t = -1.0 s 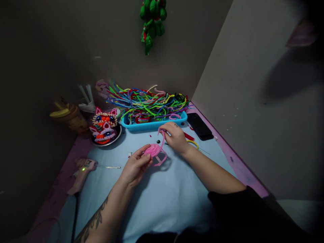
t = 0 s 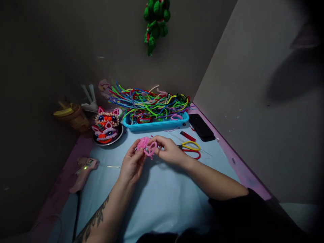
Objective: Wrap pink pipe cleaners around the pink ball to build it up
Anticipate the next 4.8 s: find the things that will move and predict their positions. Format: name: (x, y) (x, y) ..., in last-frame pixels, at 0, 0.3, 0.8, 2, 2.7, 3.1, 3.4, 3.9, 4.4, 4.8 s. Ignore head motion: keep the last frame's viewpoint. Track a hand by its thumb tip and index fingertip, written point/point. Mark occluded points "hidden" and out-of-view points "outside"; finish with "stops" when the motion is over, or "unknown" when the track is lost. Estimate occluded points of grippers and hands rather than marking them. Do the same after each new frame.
right hand: (153, 150)/(148, 145) (147, 159)/(145, 134) (147, 156)/(147, 157) (152, 145)/(150, 146) (151, 146)/(147, 145) (149, 146)/(148, 146) (151, 144)/(152, 150) (151, 143)/(150, 140) (150, 146)/(152, 149) (151, 144)/(154, 147)

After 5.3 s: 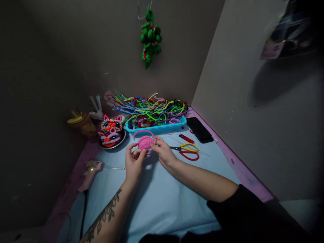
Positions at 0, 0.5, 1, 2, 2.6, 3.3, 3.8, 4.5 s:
pink pipe cleaner ball: (145, 143) (148, 146) (148, 161) (151, 163) (151, 160) (149, 161) (149, 163) (153, 152)
left hand: (146, 150)/(138, 145) (150, 153)/(140, 146) (154, 171)/(142, 160) (152, 169)/(146, 158) (148, 167)/(144, 157) (148, 166)/(142, 156) (154, 171)/(145, 155) (150, 170)/(143, 160)
right hand: (150, 143)/(150, 146) (152, 145)/(153, 150) (157, 162)/(157, 161) (155, 164)/(155, 163) (152, 167)/(151, 163) (150, 166)/(150, 163) (157, 159)/(155, 158) (156, 161)/(157, 159)

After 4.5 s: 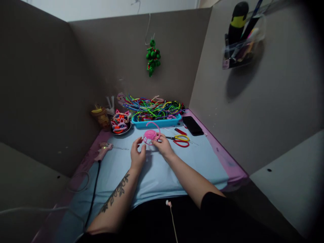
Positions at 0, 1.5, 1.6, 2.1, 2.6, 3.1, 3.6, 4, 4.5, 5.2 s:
pink pipe cleaner ball: (150, 135) (144, 139) (142, 140) (145, 140) (146, 139) (149, 138) (144, 141) (146, 140) (144, 142) (145, 143)
left hand: (146, 145)/(142, 138) (146, 144)/(140, 140) (144, 143)/(139, 141) (147, 144)/(142, 141) (148, 144)/(143, 140) (148, 146)/(145, 144) (146, 145)/(142, 138) (148, 147)/(144, 139) (146, 144)/(140, 138) (148, 144)/(146, 140)
right hand: (151, 141)/(153, 141) (149, 144)/(150, 144) (149, 145)/(150, 145) (150, 140)/(151, 139) (151, 139)/(152, 141) (154, 137)/(155, 140) (152, 141)/(154, 139) (149, 144)/(146, 144) (149, 146)/(147, 146) (150, 144)/(149, 144)

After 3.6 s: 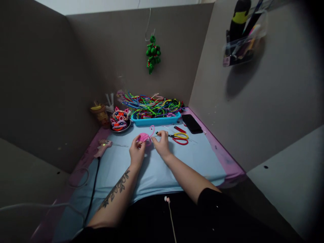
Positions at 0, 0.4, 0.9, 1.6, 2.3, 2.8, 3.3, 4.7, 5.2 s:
pink pipe cleaner ball: (144, 138) (145, 138) (144, 139) (144, 140) (143, 139) (143, 139) (143, 137) (151, 132) (146, 135)
right hand: (151, 138)/(153, 136) (148, 141)/(146, 142) (148, 143)/(146, 144) (149, 141)/(148, 142) (150, 139)/(149, 140) (152, 137)/(151, 136) (150, 137)/(150, 136) (155, 133)/(155, 137) (150, 137)/(150, 138)

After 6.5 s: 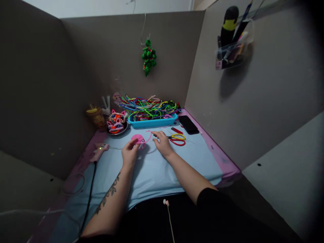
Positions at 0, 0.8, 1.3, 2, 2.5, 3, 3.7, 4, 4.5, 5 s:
left hand: (140, 143)/(138, 139) (140, 142)/(138, 138) (142, 143)/(140, 138) (143, 145)/(140, 138) (144, 146)/(144, 140) (141, 143)/(136, 136) (142, 143)/(140, 136) stops
right hand: (154, 139)/(152, 133) (152, 140)/(148, 139) (146, 143)/(146, 142) (145, 151)/(143, 137) (145, 146)/(142, 147) (156, 135)/(152, 139) (150, 141)/(147, 143) (150, 141)/(147, 142) (149, 142)/(147, 143) (147, 143)/(144, 143)

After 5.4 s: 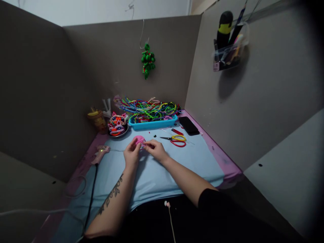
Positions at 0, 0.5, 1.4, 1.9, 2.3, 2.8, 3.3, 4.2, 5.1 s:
pink pipe cleaner ball: (139, 140) (138, 142) (142, 141) (142, 142) (143, 142) (145, 142) (146, 138) (145, 140) (143, 143)
left hand: (142, 143)/(137, 138) (137, 142)/(134, 139) (147, 146)/(136, 136) (148, 148)/(139, 136) (148, 147)/(139, 136) (149, 148)/(141, 136) (147, 147)/(138, 137) (145, 144)/(138, 138) (144, 145)/(143, 141)
right hand: (144, 148)/(143, 145) (155, 137)/(153, 133) (148, 144)/(147, 145) (147, 145)/(147, 146) (149, 142)/(149, 142) (147, 142)/(146, 145) (150, 140)/(151, 142) (147, 141)/(148, 144) (147, 145)/(146, 144)

